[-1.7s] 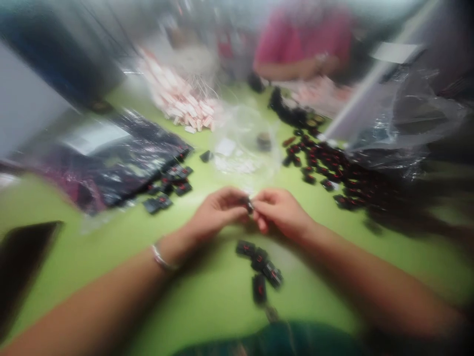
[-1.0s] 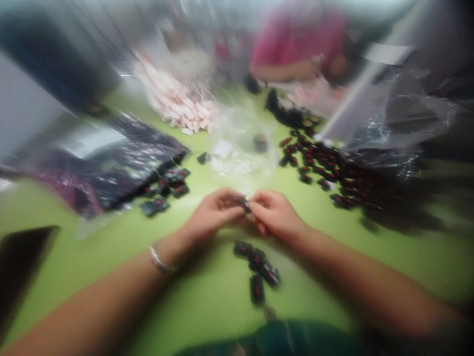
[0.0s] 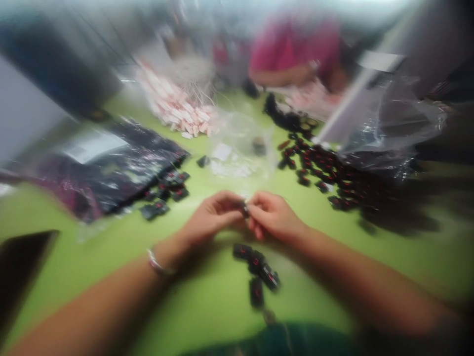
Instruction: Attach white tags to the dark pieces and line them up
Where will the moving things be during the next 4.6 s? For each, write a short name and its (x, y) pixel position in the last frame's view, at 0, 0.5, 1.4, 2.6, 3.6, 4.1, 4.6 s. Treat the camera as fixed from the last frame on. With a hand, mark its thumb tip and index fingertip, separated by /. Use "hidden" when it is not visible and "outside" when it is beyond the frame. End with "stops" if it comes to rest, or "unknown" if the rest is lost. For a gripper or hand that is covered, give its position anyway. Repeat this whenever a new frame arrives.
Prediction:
dark piece with red mark: (244, 210) (245, 210) (245, 211) (244, 244) (245, 250) stops
dark piece with red mark: (179, 194) (179, 194) (179, 194) (184, 192) (212, 204) (232, 205) (238, 208)
left hand: (244, 217)/(243, 205) (247, 218)/(245, 207) (245, 218)/(244, 206) (190, 186)/(185, 192) (221, 212)/(220, 206) (239, 213)/(238, 199) (240, 218)/(243, 201)
right hand: (246, 209)/(250, 212) (248, 211)/(252, 213) (246, 211)/(252, 214) (251, 236)/(254, 242) (250, 204)/(250, 208) (253, 204)/(251, 208) (252, 209)/(249, 215)

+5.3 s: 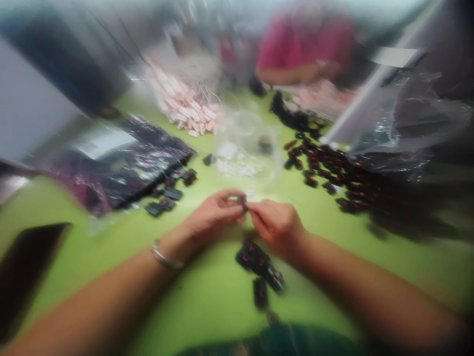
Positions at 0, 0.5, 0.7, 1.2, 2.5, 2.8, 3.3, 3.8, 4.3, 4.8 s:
dark piece with red mark: (242, 203) (230, 189) (233, 192) (238, 197) (248, 207) (248, 202) (249, 210) stops
left hand: (244, 211)/(244, 196) (235, 192)/(232, 180) (238, 194)/(234, 181) (243, 201)/(242, 189) (248, 212)/(248, 200) (247, 208)/(249, 195) (248, 213)/(253, 201) stops
right hand: (255, 214)/(245, 208) (263, 197)/(259, 199) (258, 202)/(256, 204) (259, 202)/(259, 207) (250, 204)/(256, 205) (250, 201)/(253, 208) (252, 211)/(257, 213) stops

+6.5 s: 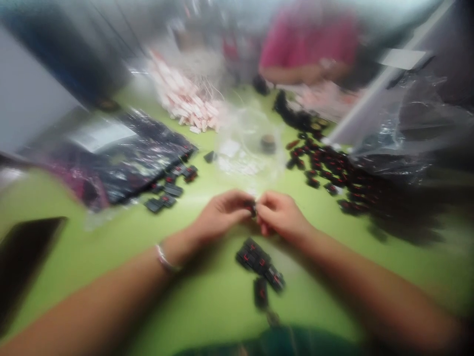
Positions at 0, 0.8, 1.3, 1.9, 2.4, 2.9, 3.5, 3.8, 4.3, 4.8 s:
dark piece with red mark: (253, 209) (255, 209) (251, 224) (253, 238) stops
dark piece with red mark: (190, 175) (190, 175) (193, 172) (215, 179) (238, 194) (247, 202) (241, 198) (238, 191) (233, 188) (239, 195)
left hand: (253, 214)/(254, 203) (254, 216)/(256, 205) (212, 180)/(207, 170) (215, 182)/(221, 177) (243, 196)/(244, 186) (248, 205)/(253, 195) (247, 200)/(243, 191) (240, 193)/(240, 183) (240, 190)/(237, 181) (244, 197)/(244, 187)
right hand: (256, 209)/(261, 213) (258, 211)/(265, 216) (251, 223)/(259, 229) (261, 204)/(258, 207) (255, 207)/(254, 210) (259, 204)/(256, 209) (255, 210)/(244, 204) (261, 207)/(247, 194) (255, 200)/(253, 202) (258, 196)/(254, 200)

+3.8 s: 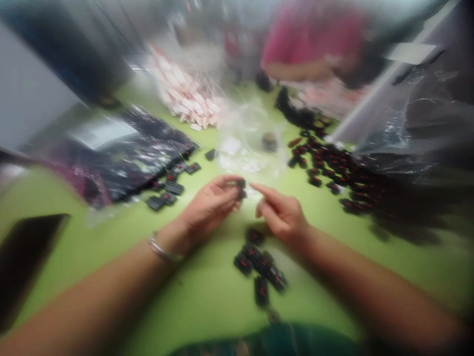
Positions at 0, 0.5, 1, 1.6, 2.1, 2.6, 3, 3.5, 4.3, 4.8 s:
dark piece with red mark: (241, 189) (235, 186) (241, 193) (246, 197) (250, 203) (250, 198) (252, 200) stops
left hand: (242, 191)/(242, 181) (242, 188)/(238, 179) (245, 195)/(246, 185) (248, 200)/(249, 191) (251, 209)/(254, 197) (249, 202)/(252, 190) (254, 207)/(253, 195) (254, 206)/(252, 195) (253, 204)/(252, 194) (255, 208)/(256, 197)
right hand: (263, 205)/(249, 192) (257, 198)/(254, 201) (260, 195)/(255, 198) (258, 201)/(254, 204) (252, 205)/(256, 200) (253, 198)/(257, 208) (254, 201)/(261, 207) (255, 201)/(260, 208) (254, 199)/(260, 207) (257, 205)/(264, 209)

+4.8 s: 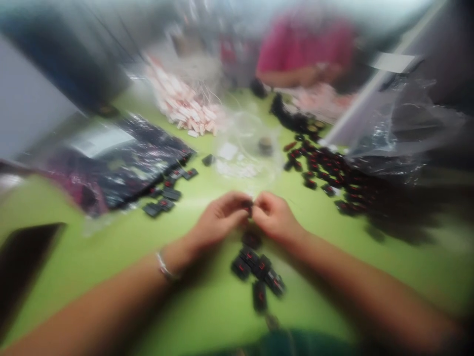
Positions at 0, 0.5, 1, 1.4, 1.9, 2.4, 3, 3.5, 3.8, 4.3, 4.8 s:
dark piece with red mark: (249, 208) (250, 210) (249, 214) (243, 249) (245, 256) stops
dark piece with red mark: (190, 174) (190, 174) (190, 174) (191, 174) (214, 180) (232, 194) (239, 200) (247, 207) stops
left hand: (250, 212)/(251, 201) (249, 214)/(251, 202) (210, 175)/(211, 172) (193, 178)/(195, 174) (215, 181)/(220, 173) (231, 191)/(236, 184) (244, 206)/(242, 199) (247, 209)/(249, 195) stops
right hand: (252, 209)/(259, 213) (252, 210)/(259, 213) (247, 209)/(252, 220) (241, 239)/(241, 245) (283, 194)/(280, 198) (275, 191)/(275, 195) (258, 201)/(260, 209) (251, 209)/(256, 215) (253, 213)/(255, 219) stops

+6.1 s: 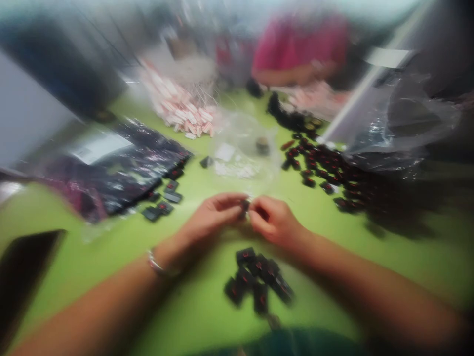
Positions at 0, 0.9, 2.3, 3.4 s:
dark piece with red mark: (244, 208) (246, 208) (237, 197) (246, 208)
left hand: (243, 210)/(247, 198) (244, 214)/(247, 201) (237, 198)/(239, 187) (245, 208)/(252, 196)
right hand: (252, 213)/(255, 221) (249, 213)/(255, 217) (261, 203)/(258, 207) (249, 202)/(250, 207)

